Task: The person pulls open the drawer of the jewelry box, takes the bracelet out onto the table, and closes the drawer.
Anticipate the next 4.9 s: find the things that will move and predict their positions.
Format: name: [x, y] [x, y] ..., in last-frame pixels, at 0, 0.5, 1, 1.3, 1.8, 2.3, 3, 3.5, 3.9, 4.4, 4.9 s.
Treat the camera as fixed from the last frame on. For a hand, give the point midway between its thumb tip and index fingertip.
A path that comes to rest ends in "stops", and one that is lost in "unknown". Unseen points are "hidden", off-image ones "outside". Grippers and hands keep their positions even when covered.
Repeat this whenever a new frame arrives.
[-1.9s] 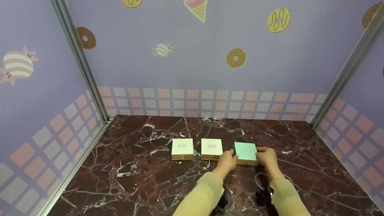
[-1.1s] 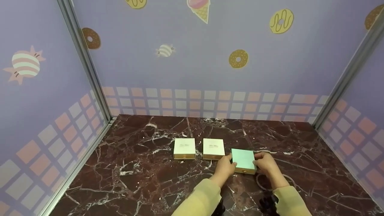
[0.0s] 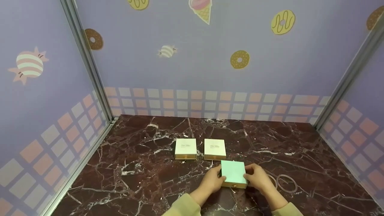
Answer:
mint green jewelry box with drawer: [233, 173] [224, 176] [223, 176] [222, 176] [221, 182] [221, 184] [221, 181] [222, 178] stops
left hand: [221, 168] [211, 171] [210, 171] [210, 172] [211, 171] [213, 173] [212, 172] [211, 171] [211, 170] [211, 169] [216, 171]
right hand: [242, 169] [233, 172] [229, 173] [229, 173] [226, 174] [232, 179] [229, 180] [228, 174] stops

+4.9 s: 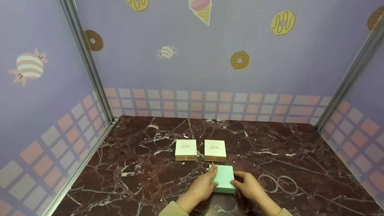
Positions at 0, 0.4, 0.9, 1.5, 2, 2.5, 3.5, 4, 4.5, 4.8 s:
right hand: [229, 174] [229, 174] [231, 171] [232, 174] [231, 176] [232, 176] [234, 177] [237, 177] [240, 177] [242, 178]

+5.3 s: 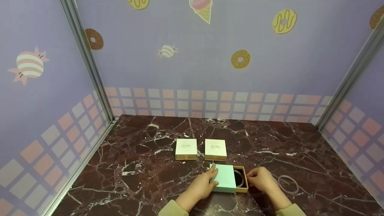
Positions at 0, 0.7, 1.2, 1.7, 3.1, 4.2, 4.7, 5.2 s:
right hand: [245, 177] [247, 177] [249, 177] [251, 177] [252, 178] [247, 164] [242, 168] [239, 172]

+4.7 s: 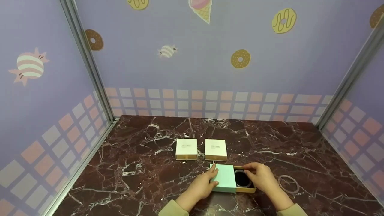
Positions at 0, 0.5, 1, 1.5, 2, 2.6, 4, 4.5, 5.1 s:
pale translucent bangle bracelet: [242, 179] [242, 179] [242, 179] [242, 178] [243, 178] [244, 178] [247, 175] [252, 173] [259, 172]
right hand: [242, 168] [240, 172] [240, 170] [241, 168] [243, 168] [245, 168] [248, 166] [253, 163] [261, 163]

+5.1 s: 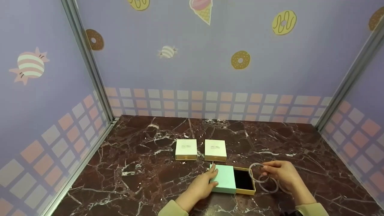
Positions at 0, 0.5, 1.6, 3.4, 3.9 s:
pale translucent bangle bracelet: [259, 173] [270, 174] [297, 176] [307, 182] [306, 182]
right hand: [261, 164] [272, 165] [297, 169] [308, 175] [307, 176]

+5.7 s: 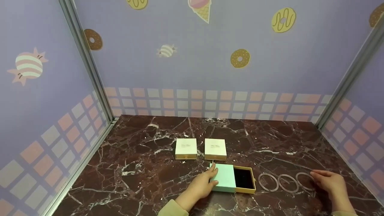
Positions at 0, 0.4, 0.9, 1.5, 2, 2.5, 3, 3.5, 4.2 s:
right hand: [306, 169] [298, 167] [287, 165] [276, 166] [268, 168] [261, 171] [257, 172] [253, 174] [250, 175]

